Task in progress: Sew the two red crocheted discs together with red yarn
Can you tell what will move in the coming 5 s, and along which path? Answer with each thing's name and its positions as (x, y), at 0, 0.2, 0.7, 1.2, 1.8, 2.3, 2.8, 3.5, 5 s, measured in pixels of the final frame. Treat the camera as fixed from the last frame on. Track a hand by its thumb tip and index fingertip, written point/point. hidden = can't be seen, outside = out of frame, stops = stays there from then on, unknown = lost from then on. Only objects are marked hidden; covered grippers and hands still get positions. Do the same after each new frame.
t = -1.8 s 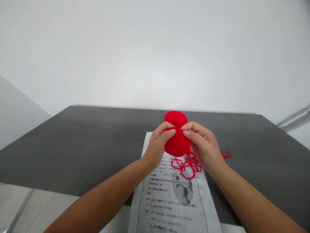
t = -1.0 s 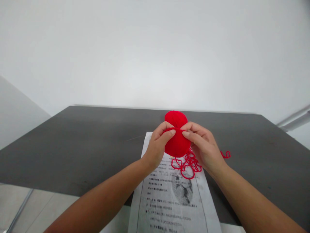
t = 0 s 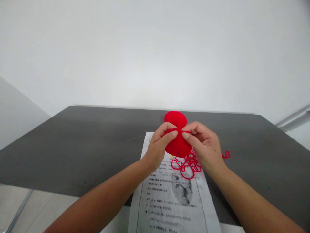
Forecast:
right hand: (181, 133)/(183, 136) (180, 133)/(182, 136) (182, 132)/(183, 136) (182, 132)/(184, 137) (182, 132)/(182, 135) (184, 132)/(182, 134) (184, 131)/(182, 134) (187, 129)/(182, 134) (181, 133)/(181, 136)

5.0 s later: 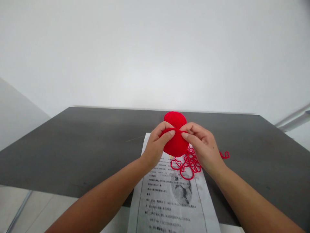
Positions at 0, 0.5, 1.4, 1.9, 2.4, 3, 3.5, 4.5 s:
left hand: (175, 130)/(172, 136) (176, 131)/(172, 138) (174, 129)/(171, 139) (172, 129)/(169, 139) (171, 129)/(170, 139) (174, 131)/(169, 141) (175, 132)/(169, 142) (175, 130)/(174, 139)

